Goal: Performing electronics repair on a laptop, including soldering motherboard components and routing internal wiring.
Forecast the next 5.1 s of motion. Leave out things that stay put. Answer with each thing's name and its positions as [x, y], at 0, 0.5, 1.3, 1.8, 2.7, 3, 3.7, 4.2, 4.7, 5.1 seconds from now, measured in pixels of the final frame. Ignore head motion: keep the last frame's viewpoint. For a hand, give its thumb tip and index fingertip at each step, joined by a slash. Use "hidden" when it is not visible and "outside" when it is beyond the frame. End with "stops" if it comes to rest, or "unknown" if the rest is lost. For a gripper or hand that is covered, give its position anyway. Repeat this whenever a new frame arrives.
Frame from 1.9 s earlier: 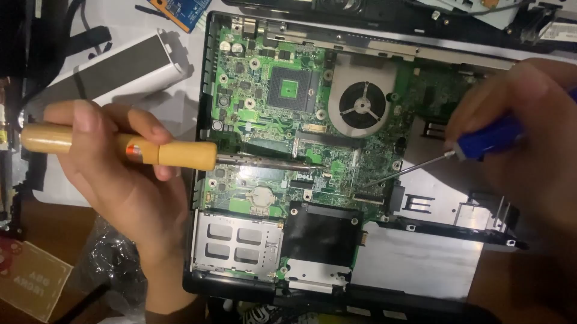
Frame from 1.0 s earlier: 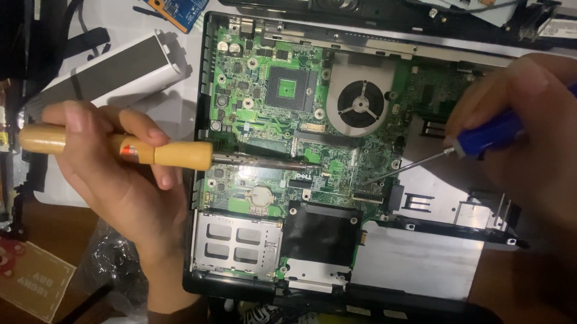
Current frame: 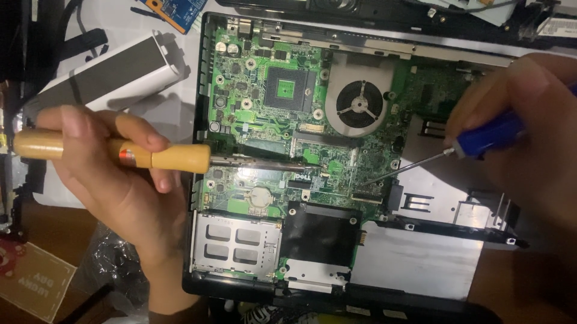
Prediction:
blue and gray screwdriver: [481, 140] [468, 133] [458, 117] [459, 118] [458, 115] stops
left hand: [79, 112]/[105, 134] [71, 126]/[105, 145] [79, 114]/[109, 143] [73, 116]/[107, 140] [67, 120]/[109, 139] [57, 130]/[119, 142] [67, 120]/[123, 132] [67, 121]/[120, 133] [63, 118]/[120, 133] [59, 122]/[121, 135]
right hand: [478, 91]/[475, 135] [478, 103]/[460, 114] [426, 99]/[424, 151] [417, 148]/[411, 119] [420, 138]/[413, 129] [422, 134]/[409, 124] [417, 128]/[414, 134] [415, 124]/[415, 135] stops

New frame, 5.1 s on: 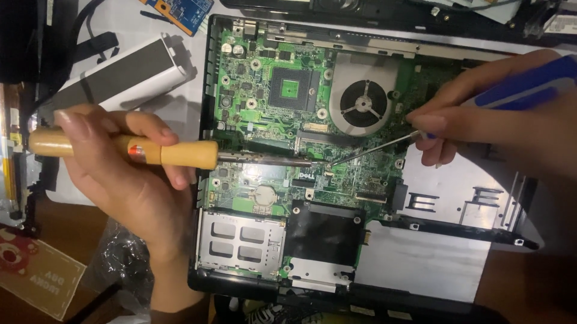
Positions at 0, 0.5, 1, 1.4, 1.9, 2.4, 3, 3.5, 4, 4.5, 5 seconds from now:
left hand: [71, 121]/[129, 135] [73, 118]/[130, 136] [74, 118]/[129, 136] [85, 127]/[129, 140] [74, 137]/[120, 142] [73, 139]/[121, 145] [75, 133]/[118, 138] [78, 129]/[113, 149] [76, 125]/[114, 141] [74, 125]/[114, 136] [73, 128]/[112, 152]

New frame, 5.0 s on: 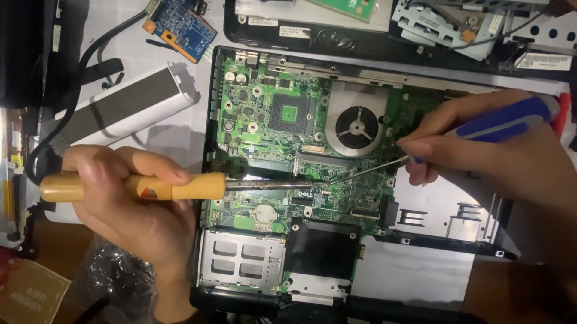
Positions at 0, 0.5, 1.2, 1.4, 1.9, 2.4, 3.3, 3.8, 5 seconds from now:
left hand: [90, 161]/[123, 179] [88, 165]/[123, 168] [84, 173]/[120, 170] [82, 177]/[117, 168] [88, 163]/[135, 165] [87, 162]/[132, 159] [89, 160]/[133, 160] stops

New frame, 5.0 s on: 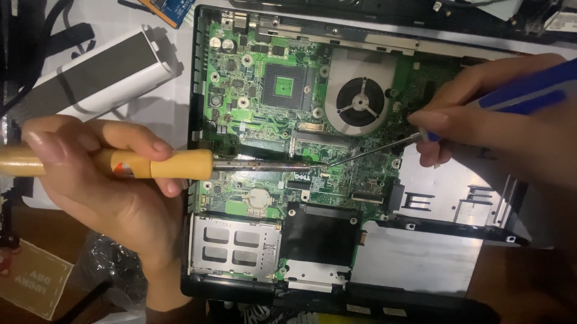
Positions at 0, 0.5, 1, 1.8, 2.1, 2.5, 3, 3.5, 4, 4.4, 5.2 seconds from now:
left hand: [44, 141]/[105, 138] [46, 137]/[100, 141] [54, 134]/[95, 143] [53, 124]/[99, 136] [56, 126]/[101, 135] [56, 122]/[100, 137] stops

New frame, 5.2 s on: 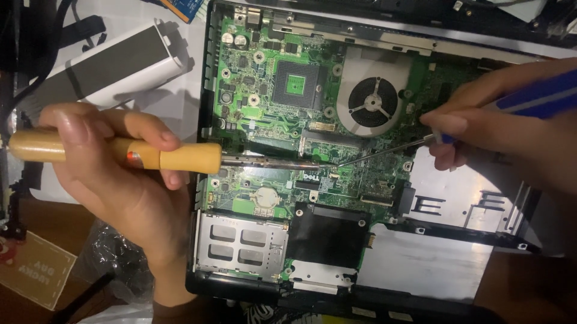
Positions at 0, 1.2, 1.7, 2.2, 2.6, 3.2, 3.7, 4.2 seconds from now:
left hand: [72, 117]/[113, 132] [75, 113]/[115, 131] [70, 117]/[110, 128] [71, 117]/[113, 127] [71, 116]/[111, 126] [83, 119]/[110, 135] stops
right hand: [436, 125]/[439, 131] [440, 127]/[421, 122] [443, 126]/[428, 121] [439, 124]/[429, 122] [439, 125]/[433, 127] [438, 133]/[423, 124] [444, 144]/[451, 119] [439, 147]/[457, 117]

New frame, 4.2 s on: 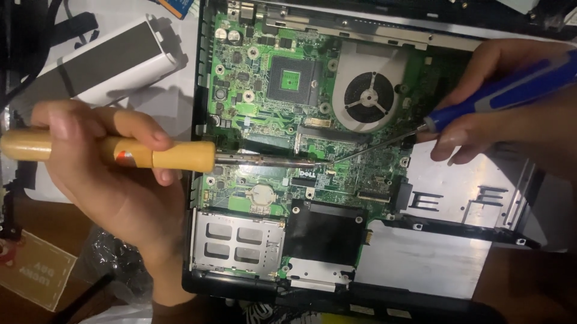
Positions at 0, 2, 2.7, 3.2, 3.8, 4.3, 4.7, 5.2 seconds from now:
soldering iron with wooden handle: [165, 154] [224, 256] [225, 246] [230, 264] [235, 263] [229, 258] [218, 259] [202, 265]
blue and gray screwdriver: [460, 109] [464, 111] [468, 113] [470, 111] [472, 111] stops
left hand: [73, 114]/[105, 131] [216, 304]/[210, 288] [184, 290]/[208, 282] outside [190, 316]/outside [200, 296]/outside [154, 288]/[119, 280] outside/[130, 311]
right hand: [437, 141]/[454, 111] [432, 136]/[452, 115] [436, 138]/[455, 119] [440, 133]/[455, 118] [440, 134]/[456, 118] [440, 129]/[460, 114] [439, 134]/[458, 114] [442, 139]/[451, 121]

